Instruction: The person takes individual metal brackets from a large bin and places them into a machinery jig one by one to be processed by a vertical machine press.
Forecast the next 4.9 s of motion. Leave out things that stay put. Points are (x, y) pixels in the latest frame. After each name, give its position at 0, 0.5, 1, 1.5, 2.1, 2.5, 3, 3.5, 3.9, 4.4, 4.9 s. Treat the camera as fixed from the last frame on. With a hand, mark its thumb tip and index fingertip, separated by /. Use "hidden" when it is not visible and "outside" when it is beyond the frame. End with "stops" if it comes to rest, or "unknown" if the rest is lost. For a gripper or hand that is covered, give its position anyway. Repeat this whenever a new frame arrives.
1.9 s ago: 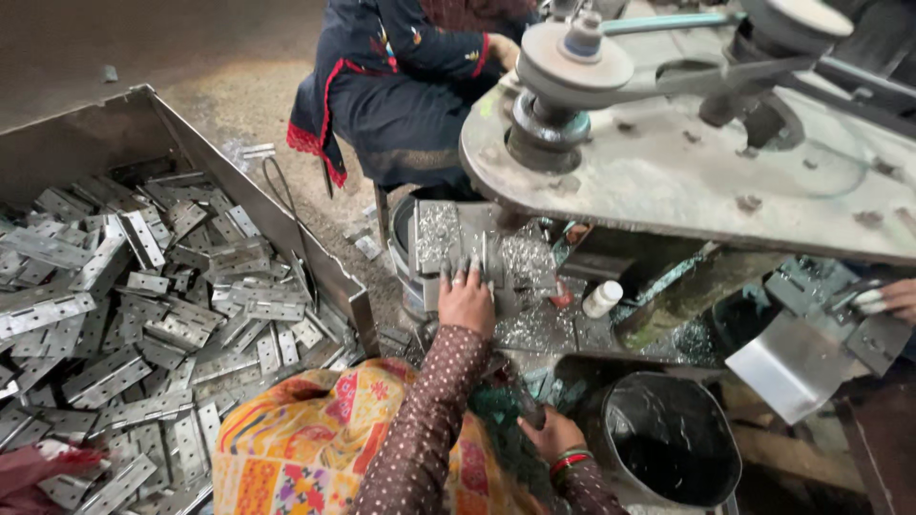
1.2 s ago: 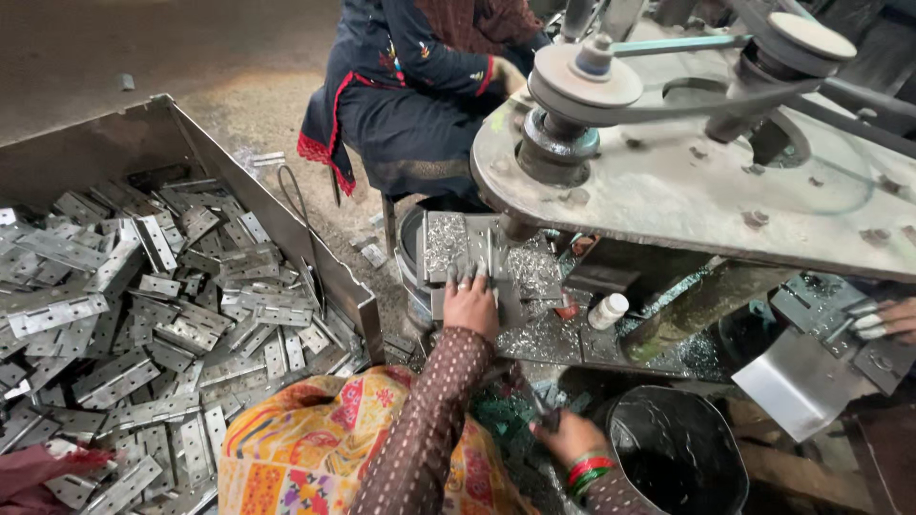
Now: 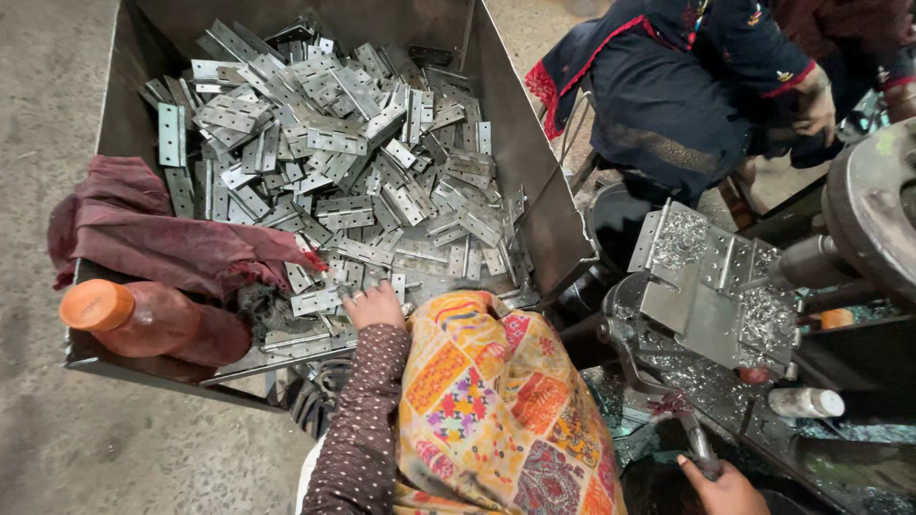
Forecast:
metal lever handle: (693, 432) (687, 429) (676, 442) (686, 447) (666, 453) (676, 444) (659, 454) (655, 457) (673, 452) (678, 446) (670, 454)
steel hinge bracket: (375, 286) (365, 284) (533, 277) (719, 338) (711, 317) (705, 311) (713, 310) (713, 299) (727, 282) stops
left hand: (385, 294)/(379, 291) (390, 308)/(364, 287) (500, 297)/(486, 261) (700, 384)/(695, 353) (696, 350)/(693, 332) (692, 348)/(690, 327) (697, 345)/(694, 330) (696, 342)/(689, 330) (712, 319)/(707, 310) (701, 322)/(688, 319) (701, 326)/(694, 319)
right hand: (676, 454)/(699, 465) (674, 450)/(695, 462) (663, 460)/(688, 472) (672, 463)/(698, 480) (653, 467)/(671, 480) (662, 465)/(686, 480) (650, 465)/(671, 473) (643, 470)/(664, 477) (659, 467)/(679, 481) (663, 464)/(685, 476) (657, 466)/(676, 477)

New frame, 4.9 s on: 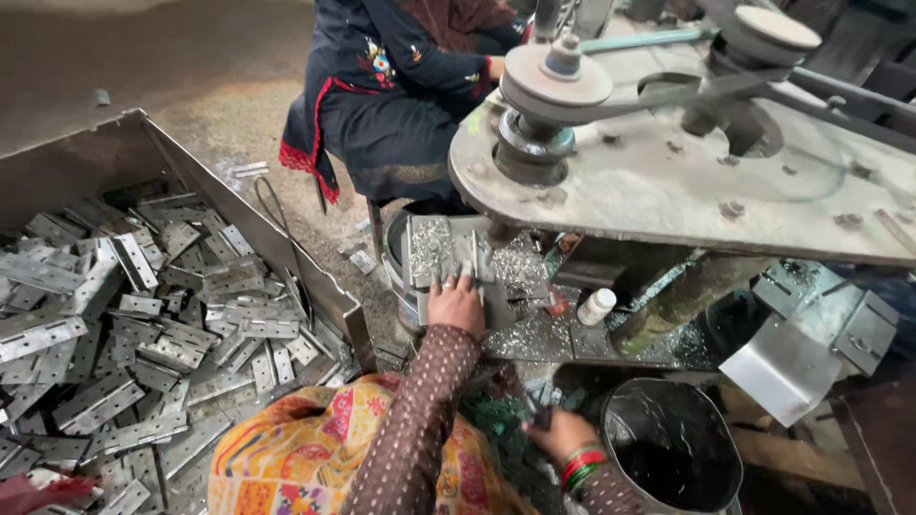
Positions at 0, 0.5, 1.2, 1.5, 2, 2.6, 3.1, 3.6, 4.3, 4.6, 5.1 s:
metal lever handle: (531, 405) (523, 416) (529, 401) (530, 402) (530, 396) (523, 406) (524, 417) (525, 414) (528, 409) (540, 387) (563, 397)
steel hinge bracket: (472, 256) (470, 258) (481, 301) (479, 292) (487, 296) (477, 280) (475, 274) (474, 260) (464, 246) (471, 242) (471, 242)
left hand: (476, 299)/(473, 294) (473, 286)/(472, 282) (500, 315)/(492, 311) (486, 320)/(475, 301) (488, 330)/(485, 310) (485, 320)/(477, 302) (479, 308)/(476, 300) (479, 294)/(477, 291) (476, 292)/(474, 282) (381, 333)/(384, 312) (264, 326)/(273, 314)
right hand: (525, 423)/(546, 419) (518, 434)/(539, 431) (520, 423)/(549, 422) (521, 422)/(548, 421) (523, 418)/(552, 415) (521, 421)/(541, 413) (517, 431)/(539, 422) (518, 434)/(536, 432) (522, 430)/(546, 420) (537, 411)/(555, 402) (549, 420)/(564, 411)

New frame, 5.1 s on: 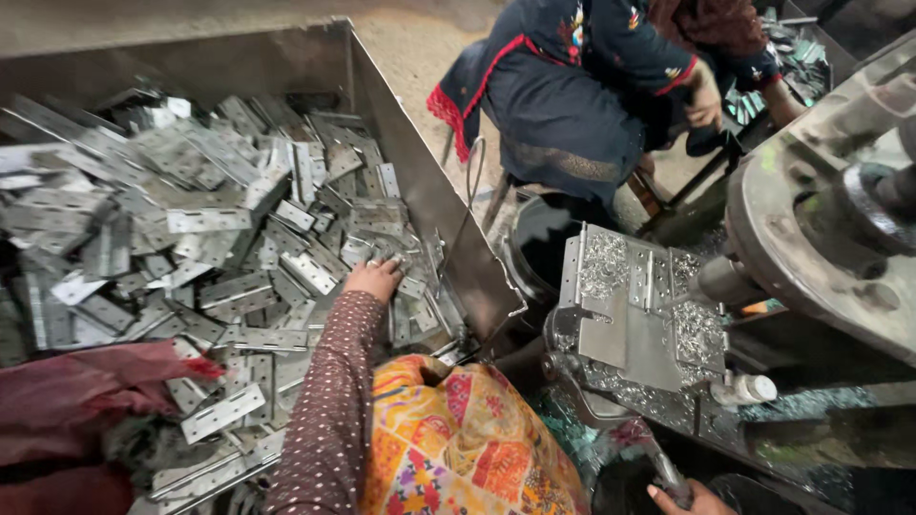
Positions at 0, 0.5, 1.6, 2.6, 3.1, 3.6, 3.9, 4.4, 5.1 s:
metal lever handle: (664, 468) (649, 457) (650, 465) (636, 473) (640, 460) (635, 472) (619, 477) (642, 467) (648, 464)
steel hinge bracket: (648, 279) (648, 279) (648, 279) (648, 269) (652, 259) (650, 256) hidden hidden hidden
steel hinge bracket: (381, 262) (369, 281) (633, 338) (622, 311) (628, 303) (627, 299) (626, 280) (633, 342) (630, 326)
left hand: (392, 283)/(401, 274) (374, 303)/(374, 295) (654, 381)/(630, 362) (639, 348)/(624, 342) (630, 359)/(630, 341) (629, 346)/(617, 344) (632, 326)/(622, 321) (630, 394)/(625, 380) (636, 368)/(635, 348)
right hand: (644, 487)/(657, 481) (643, 484)/(663, 482) (639, 483)/(666, 490) (624, 491)/(644, 498) (631, 487)/(646, 487) (624, 490)/(641, 495) (607, 494)/(624, 497) (631, 487)/(654, 493) (639, 485)/(663, 491)

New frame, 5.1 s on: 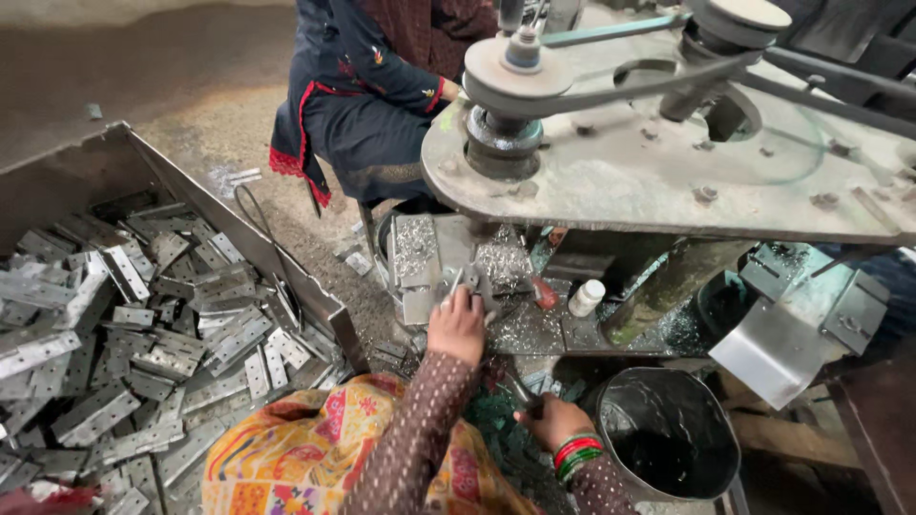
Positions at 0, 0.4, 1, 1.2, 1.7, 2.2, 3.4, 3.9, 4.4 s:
metal lever handle: (522, 393) (521, 397) (516, 411) (526, 399) (528, 401) (521, 411) (552, 392) (561, 404) (526, 393)
steel hinge bracket: (469, 283) (466, 293) (462, 289) (462, 276) (461, 265) (455, 261) (454, 243) stops
steel hinge bracket: hidden hidden hidden hidden hidden hidden (195, 331) (235, 316) (321, 309)
left hand: (475, 316)/(471, 300) (471, 328)/(464, 315) (467, 321)/(462, 309) (472, 312)/(464, 303) (470, 314)/(463, 303) (460, 310)/(459, 299) (224, 345)/(214, 335) (234, 333)/(230, 332) (301, 351)/(315, 329)
right hand: (517, 414)/(544, 411) (512, 417)/(537, 413) (512, 428)/(531, 423) (522, 427)/(546, 426) (520, 419)/(535, 416) (514, 425)/(533, 424) (536, 400)/(553, 398) (545, 408)/(565, 403) (518, 415)/(549, 411)

